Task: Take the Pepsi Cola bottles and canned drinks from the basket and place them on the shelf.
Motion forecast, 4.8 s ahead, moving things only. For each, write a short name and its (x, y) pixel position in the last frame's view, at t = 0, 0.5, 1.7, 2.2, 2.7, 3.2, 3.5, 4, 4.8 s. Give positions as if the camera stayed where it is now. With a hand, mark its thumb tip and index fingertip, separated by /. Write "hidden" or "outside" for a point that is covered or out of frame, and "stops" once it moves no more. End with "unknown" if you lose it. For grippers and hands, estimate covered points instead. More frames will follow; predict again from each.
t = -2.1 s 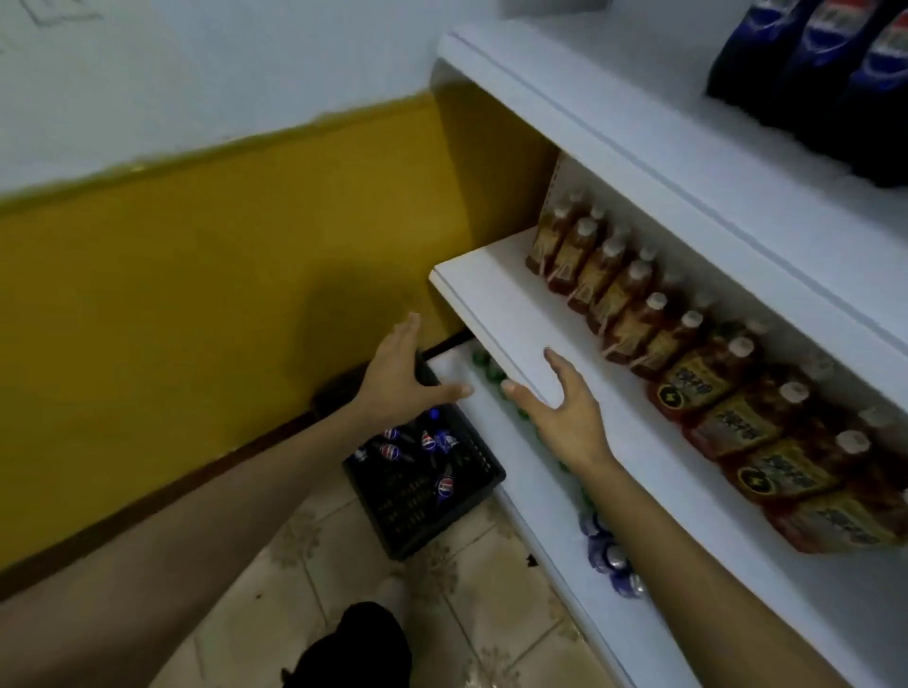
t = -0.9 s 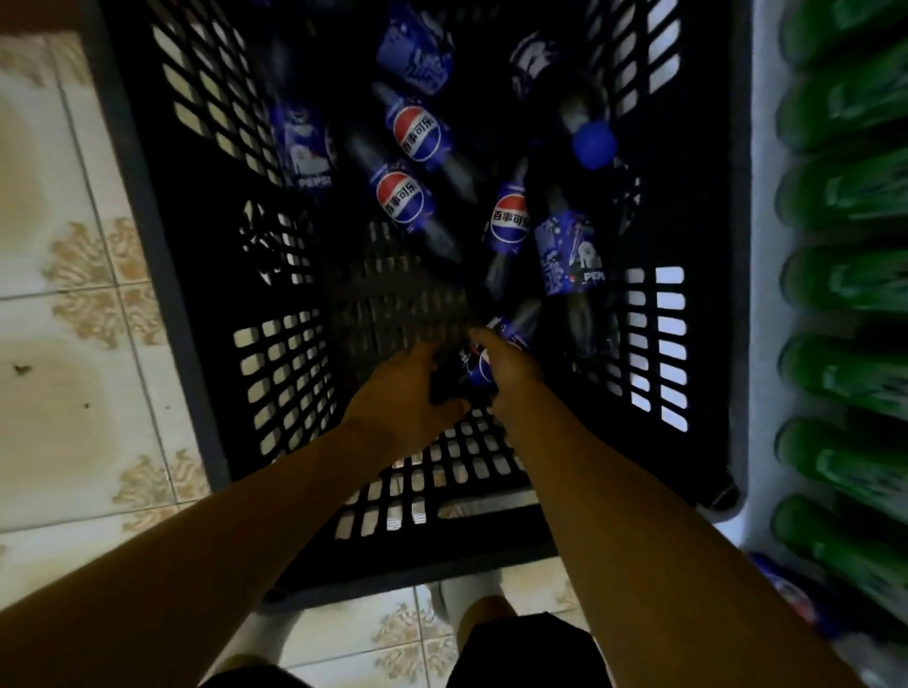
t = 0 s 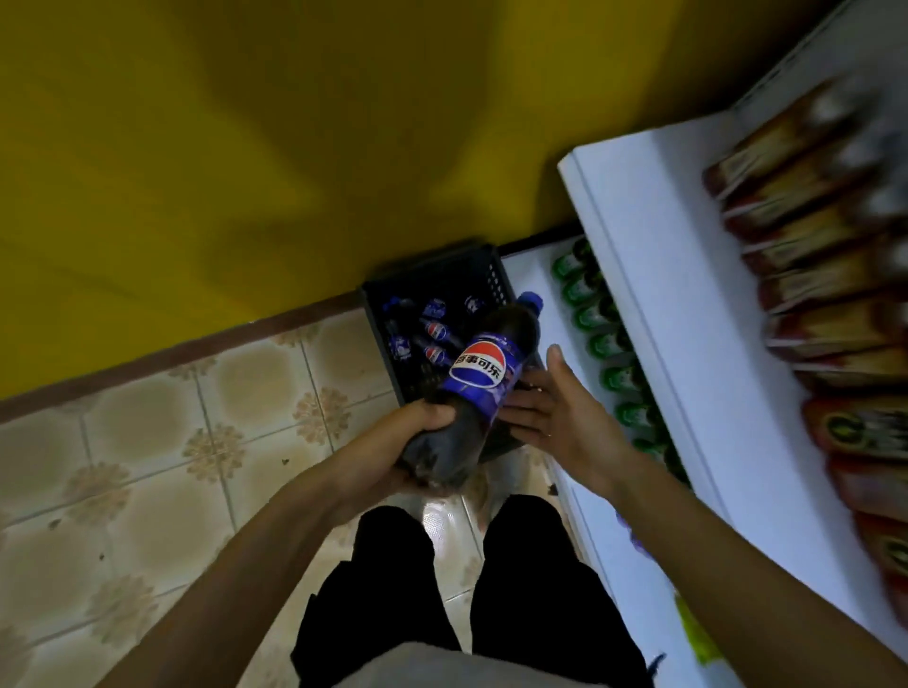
Pepsi bottle with blue cap: (480, 383) outside outside outside outside outside stops
left hand: (465, 434)/(468, 430) (792, 527)/(774, 419) outside outside outside outside outside (383, 296)/(389, 297) (400, 349)/(409, 337)
right hand: (547, 350)/(504, 376) outside outside outside outside unknown

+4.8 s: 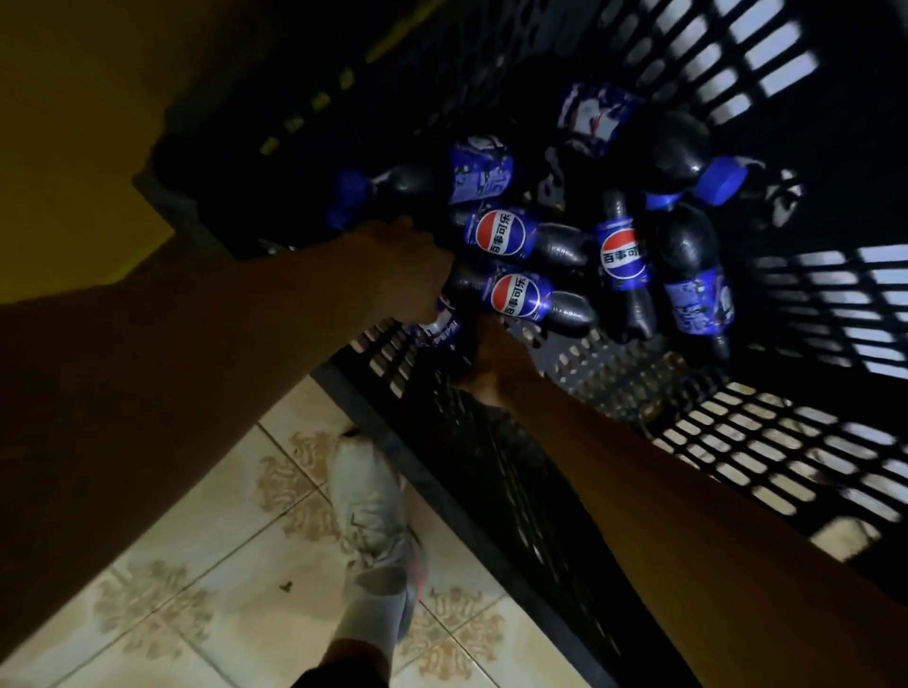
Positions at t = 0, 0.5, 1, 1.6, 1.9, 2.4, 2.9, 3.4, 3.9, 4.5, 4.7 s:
Pepsi bottle with blue cap: (440, 326) (543, 394) hidden hidden hidden hidden hidden hidden hidden hidden hidden
left hand: (428, 314)/(436, 267) (530, 304)/(498, 276) unknown
right hand: (449, 382)/(469, 316) (548, 414)/(540, 413) unknown

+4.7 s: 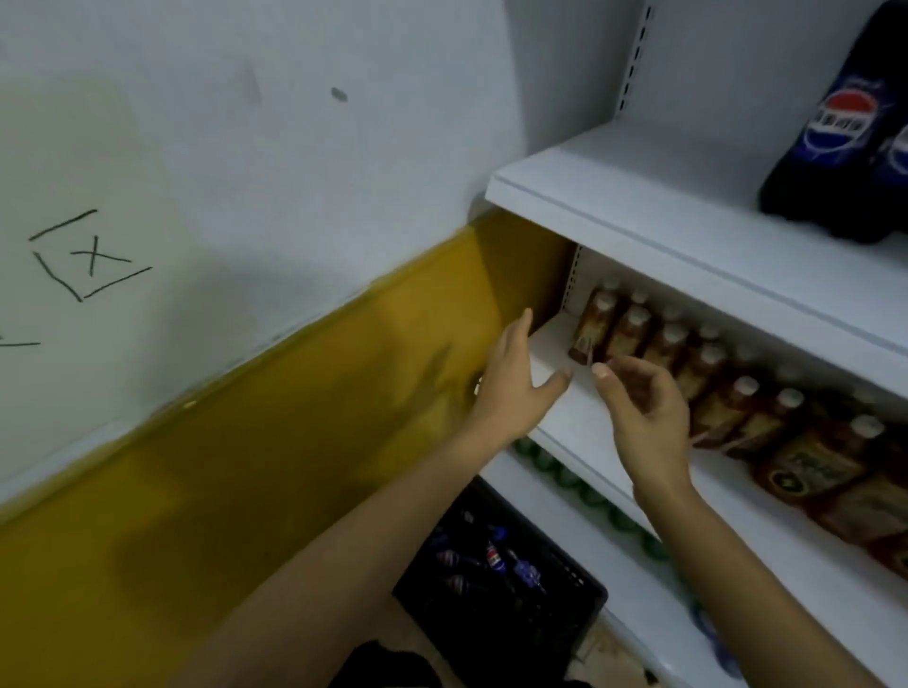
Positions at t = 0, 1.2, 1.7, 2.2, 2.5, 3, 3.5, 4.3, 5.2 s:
Pepsi bottle with blue cap: (457, 583) (457, 583) (456, 578) (456, 589) (471, 595) (451, 620) outside outside outside
left hand: (569, 363)/(524, 306) (423, 562)/(421, 555) (447, 572)/(445, 569) (442, 569)/(439, 566) (452, 586)/(449, 599) (470, 640)/(460, 660) outside outside outside
right hand: (596, 364)/(607, 358) (475, 628)/(476, 630) (462, 598)/(467, 576) (459, 605)/(471, 578) (458, 591)/(477, 608) (415, 625)/(455, 636) outside outside outside

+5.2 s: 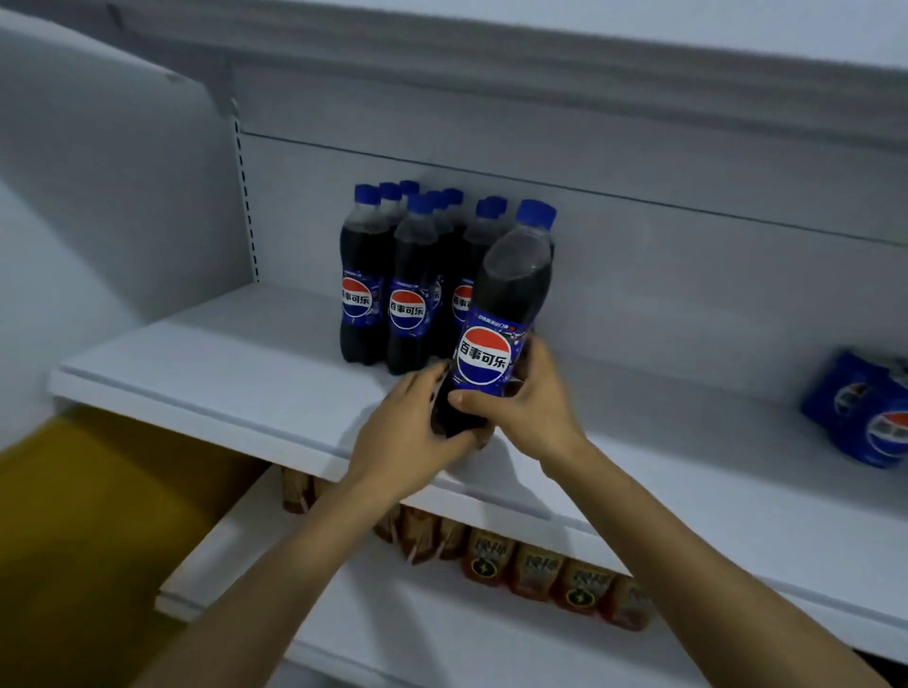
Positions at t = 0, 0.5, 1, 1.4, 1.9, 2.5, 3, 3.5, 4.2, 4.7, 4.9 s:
Pepsi bottle with blue cap: (495, 326) (461, 308) (462, 301) (460, 295) (462, 308) stops
left hand: (495, 431)/(459, 352) (405, 364)/(370, 311) (390, 369)/(385, 318) (388, 366)/(374, 317) (219, 543)/(173, 486) outside outside outside outside outside outside
right hand: (451, 400)/(499, 331) (433, 359)/(467, 313) (438, 355)/(475, 316) (437, 354)/(474, 316) (360, 502)/(390, 470) outside outside outside outside outside outside

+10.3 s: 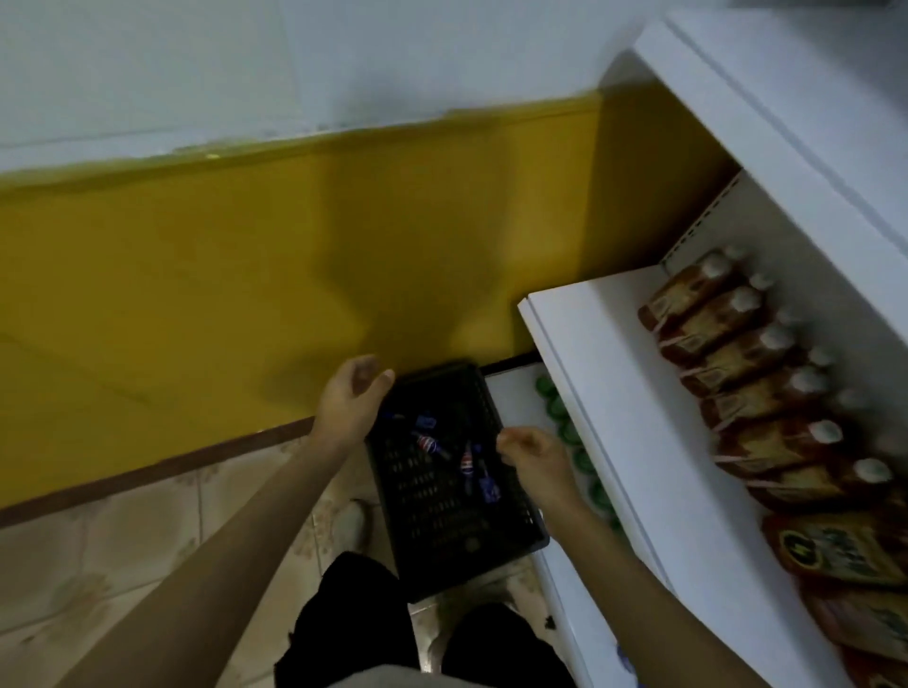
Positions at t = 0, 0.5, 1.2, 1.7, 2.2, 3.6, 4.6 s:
Pepsi bottle with blue cap: (430, 445) (430, 445) (425, 436) (428, 443) (422, 426) outside outside
left hand: (391, 367)/(380, 356) (374, 421)/(375, 420) (414, 423)/(413, 429) (416, 409)/(405, 416) (418, 419)/(422, 393) outside unknown
right hand: (497, 439)/(494, 439) (434, 490)/(437, 493) (422, 433)/(430, 428) (431, 448)/(438, 438) (413, 457)/(424, 425) outside unknown

